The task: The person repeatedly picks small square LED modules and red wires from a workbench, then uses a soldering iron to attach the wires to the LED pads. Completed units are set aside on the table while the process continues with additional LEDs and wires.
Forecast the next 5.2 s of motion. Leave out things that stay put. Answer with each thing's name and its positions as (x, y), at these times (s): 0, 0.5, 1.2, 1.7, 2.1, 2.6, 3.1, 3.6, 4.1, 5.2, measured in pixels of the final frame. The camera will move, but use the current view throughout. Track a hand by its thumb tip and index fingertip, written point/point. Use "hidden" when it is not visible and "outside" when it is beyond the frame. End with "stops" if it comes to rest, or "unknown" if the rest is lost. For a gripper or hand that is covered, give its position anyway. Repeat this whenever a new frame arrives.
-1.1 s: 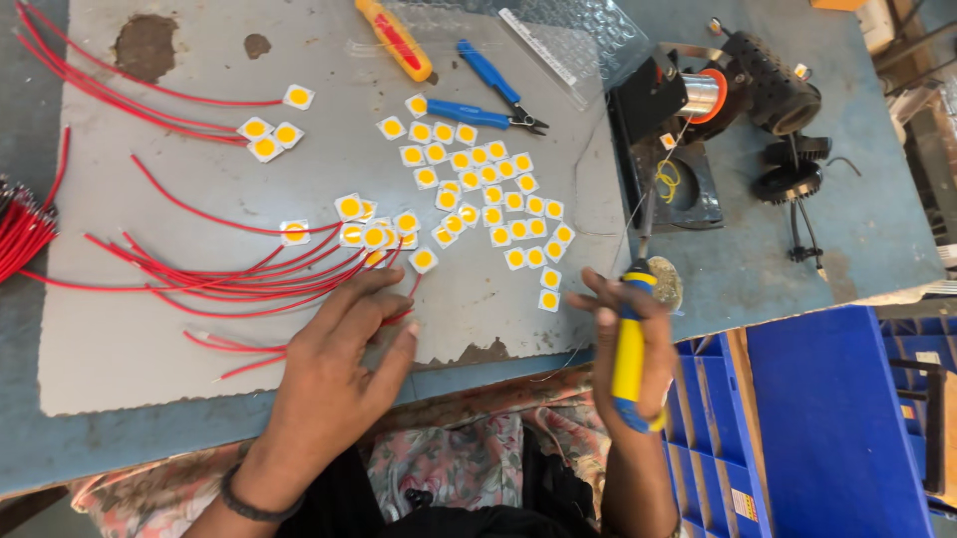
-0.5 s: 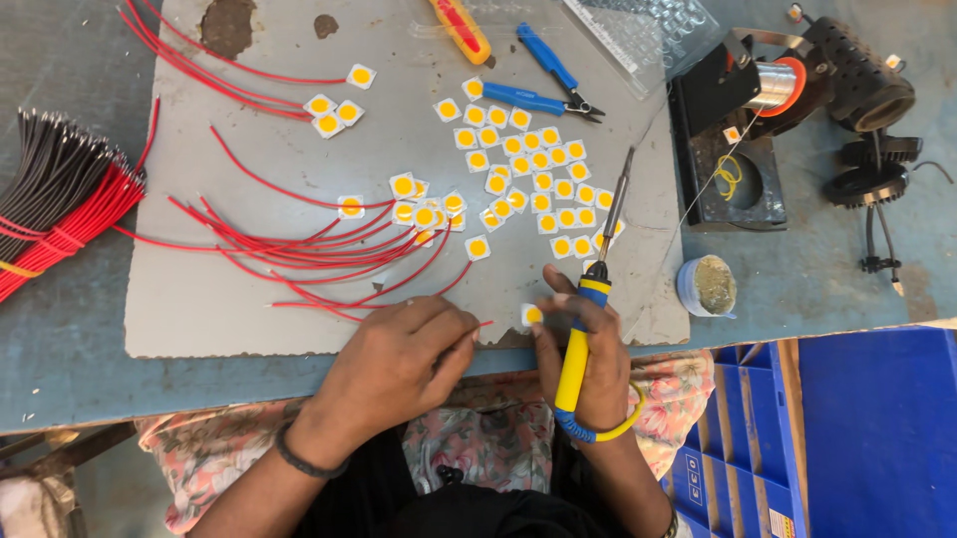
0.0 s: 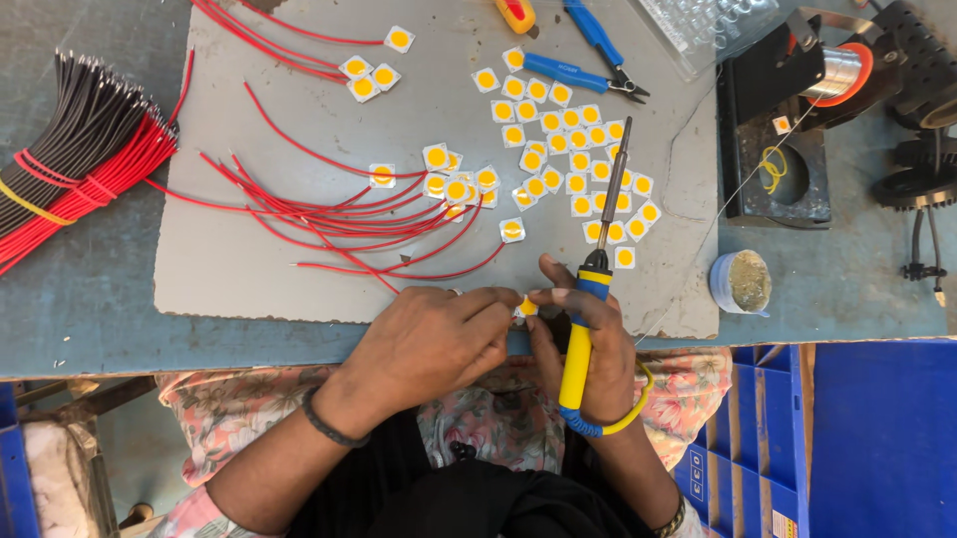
yellow and blue soldering iron: (591, 291) (718, 339) (726, 393) (733, 389) (728, 383) (746, 378) (755, 370) (823, 380) (821, 378) (815, 370)
square white and yellow LED module: (526, 306) (528, 301) (528, 301) (528, 301) (528, 301) (528, 301) (526, 297) (417, 108) (471, 152) hidden
single red wire: (377, 276) (383, 275) (383, 272) (384, 271) (384, 269) (383, 268) (387, 268) (399, 187) (471, 214) hidden
large bunch of red-wired LED modules: (366, 218) (366, 218) (366, 218) (366, 218) (366, 218) (366, 218) (366, 218) (401, 225) (430, 246) (392, 34)
left hand: (503, 340)/(499, 318) (502, 338)/(502, 311) (498, 333)/(495, 316) (499, 332)/(496, 315) (500, 329)/(497, 312) (500, 329)/(494, 313) (502, 332)/(496, 314) (459, 220)/(348, 141) (433, 271)/(421, 266) (379, 33)/(364, 20)
right hand: (530, 315)/(561, 292) (739, 369)/(733, 316) (698, 388)/(702, 363) (706, 382)/(705, 361) (690, 377)/(691, 352) (724, 370)/(724, 352) (753, 365)/(751, 348) (865, 391)/(850, 374) (862, 392)/(848, 379) (849, 371)/(833, 366)

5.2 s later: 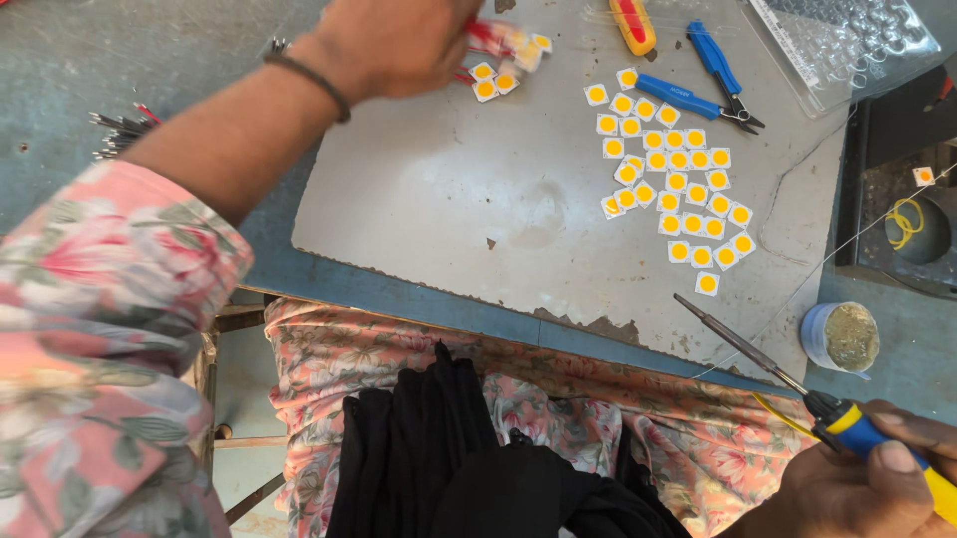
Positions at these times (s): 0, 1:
yellow and blue soldering iron: (863, 435) (898, 514)
large bunch of red-wired LED modules: (471, 36) (451, 27)
small bunch of red-wired LED modules: (470, 76) (461, 36)
left hand: (462, 35)/(451, 24) (426, 49)/(424, 34)
right hand: (903, 442)/(888, 436) (946, 535)/(911, 519)

